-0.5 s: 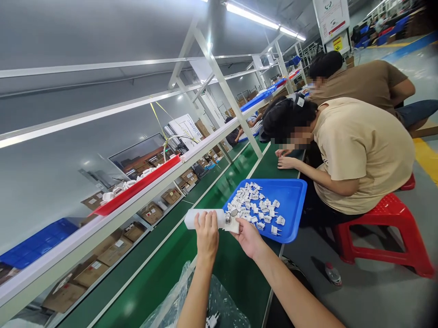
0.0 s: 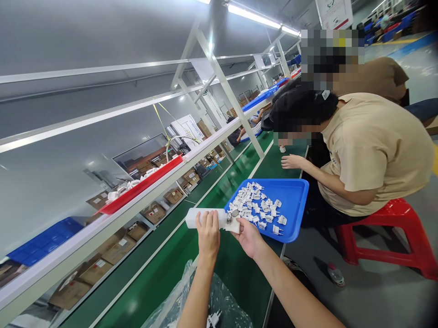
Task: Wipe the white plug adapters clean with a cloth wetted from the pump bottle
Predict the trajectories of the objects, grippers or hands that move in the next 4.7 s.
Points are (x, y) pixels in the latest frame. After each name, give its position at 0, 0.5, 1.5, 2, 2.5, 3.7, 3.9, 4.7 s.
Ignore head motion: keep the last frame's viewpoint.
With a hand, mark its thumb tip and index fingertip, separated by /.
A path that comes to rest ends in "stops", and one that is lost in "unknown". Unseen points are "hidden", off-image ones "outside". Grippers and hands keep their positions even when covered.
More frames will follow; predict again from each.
white pump bottle with metal cap: (208, 219) (210, 222) (210, 239) stops
folded white cloth: hidden (235, 226) (248, 256) (253, 265) (254, 276) (254, 298) (253, 296) (243, 282)
white two-pin plug adapter: hidden hidden hidden hidden (215, 322) (251, 291) (250, 289) (250, 295)
left hand: (211, 224)/(217, 211) (213, 227)/(217, 216) (206, 230)/(202, 231) (207, 303)/(207, 288) (212, 327)/(216, 324) (248, 304)/(250, 287) stops

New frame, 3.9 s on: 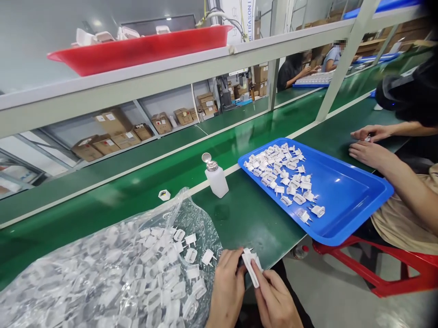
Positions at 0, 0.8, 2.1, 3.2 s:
folded white cloth: (252, 267) (243, 247) (283, 269) (249, 250)
white two-pin plug adapter: (246, 253) (244, 258) (254, 265) (250, 261)
left hand: (238, 263)/(247, 251) (236, 265)/(245, 250) (246, 258)/(243, 259) (242, 268)/(253, 258)
right hand: (259, 286)/(255, 262) (253, 256)/(240, 251) (290, 275)/(277, 260) (260, 261)/(246, 251)

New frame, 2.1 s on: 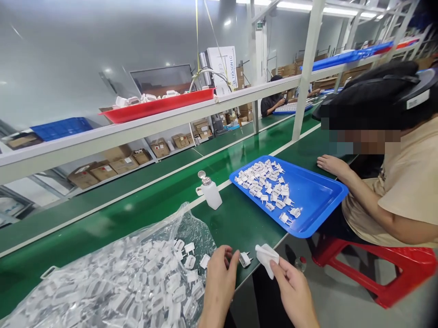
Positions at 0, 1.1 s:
folded white cloth: (267, 259) (240, 247)
left hand: (237, 254)/(236, 256) (235, 266)/(245, 256)
right hand: (270, 261)/(263, 254) (248, 255)/(237, 248)

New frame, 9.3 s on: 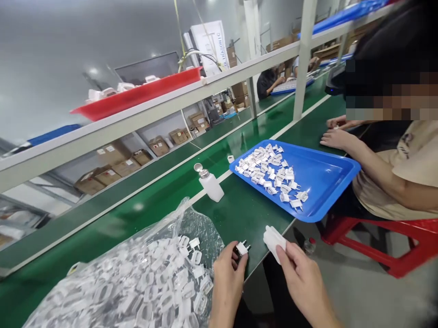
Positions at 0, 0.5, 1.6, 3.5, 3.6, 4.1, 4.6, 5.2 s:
folded white cloth: (274, 242) (243, 256) (276, 256) hidden (270, 258) (254, 275) (254, 276) (266, 260)
white two-pin plug adapter: (242, 249) (240, 250) (241, 254) (234, 268) (236, 269) (237, 276) (246, 287) (255, 286)
left hand: (245, 252)/(239, 242) (237, 257)/(245, 249) (241, 262)/(238, 240) (232, 272)/(239, 272) (233, 274)/(244, 278) (234, 274)/(240, 276) (239, 280)/(254, 290) (264, 294)/(248, 277)
right hand: (278, 247)/(273, 239) (252, 266)/(240, 248) (279, 258)/(281, 271) unknown

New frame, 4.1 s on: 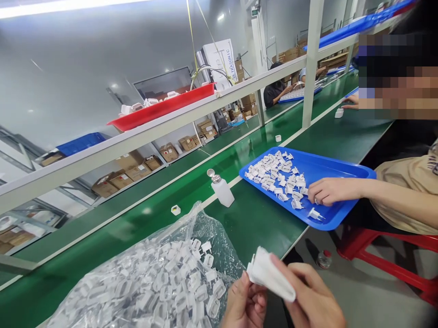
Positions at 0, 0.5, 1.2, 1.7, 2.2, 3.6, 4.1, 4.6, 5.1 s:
folded white cloth: (270, 274) (269, 276) (281, 261) (279, 281) (297, 264) (295, 297) (287, 298) (288, 292) (289, 286)
white two-pin plug adapter: (252, 276) (262, 286) (270, 286) (267, 282) (263, 278) outside (233, 317) (248, 321) (255, 277)
left hand: (249, 274)/(254, 278) (256, 278)/(269, 291) (280, 294)/(263, 278) (267, 287)/(271, 279) (271, 286)/(256, 272) outside (229, 325)/(237, 315) (240, 324)/(255, 315) (257, 284)/(254, 275)
right hand: (287, 290)/(278, 258) (286, 293)/(278, 261) (288, 262)/(278, 260) (296, 298)/(282, 264) (301, 275)/(291, 256) (300, 323)/(291, 291) (296, 319)/(284, 282) unknown

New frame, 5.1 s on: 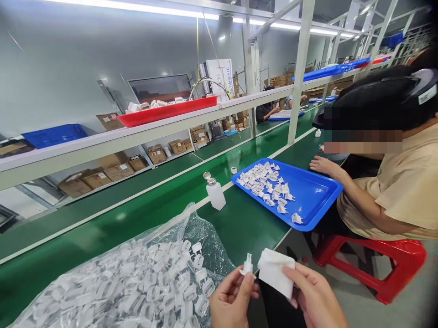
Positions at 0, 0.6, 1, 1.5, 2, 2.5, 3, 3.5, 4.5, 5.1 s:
white pump bottle with metal cap: (216, 194) (216, 194) (216, 194) (216, 194) (214, 190) (224, 197) (219, 190) (215, 186) (216, 185) (224, 196)
folded white cloth: (276, 272) (315, 264) (308, 269) (248, 240) (261, 221) (257, 204) (255, 204) (252, 204) (251, 204) (255, 203)
left hand: (250, 272)/(246, 267) (282, 198)/(287, 187) (257, 233)/(259, 219) (215, 215)/(206, 208) (220, 189)/(215, 187) (225, 207)/(235, 183) (223, 199)/(234, 187) (221, 191)/(233, 180) (220, 191)/(236, 180) (229, 201)/(230, 187)
right hand: (278, 266)/(271, 272) (323, 250)/(312, 252) (310, 258)/(301, 259) (250, 231)/(245, 232) (263, 213)/(261, 213) (261, 196)/(256, 195) (262, 193)/(255, 193) (260, 191)/(253, 190) (259, 192)/(251, 191) (263, 191)/(256, 191)

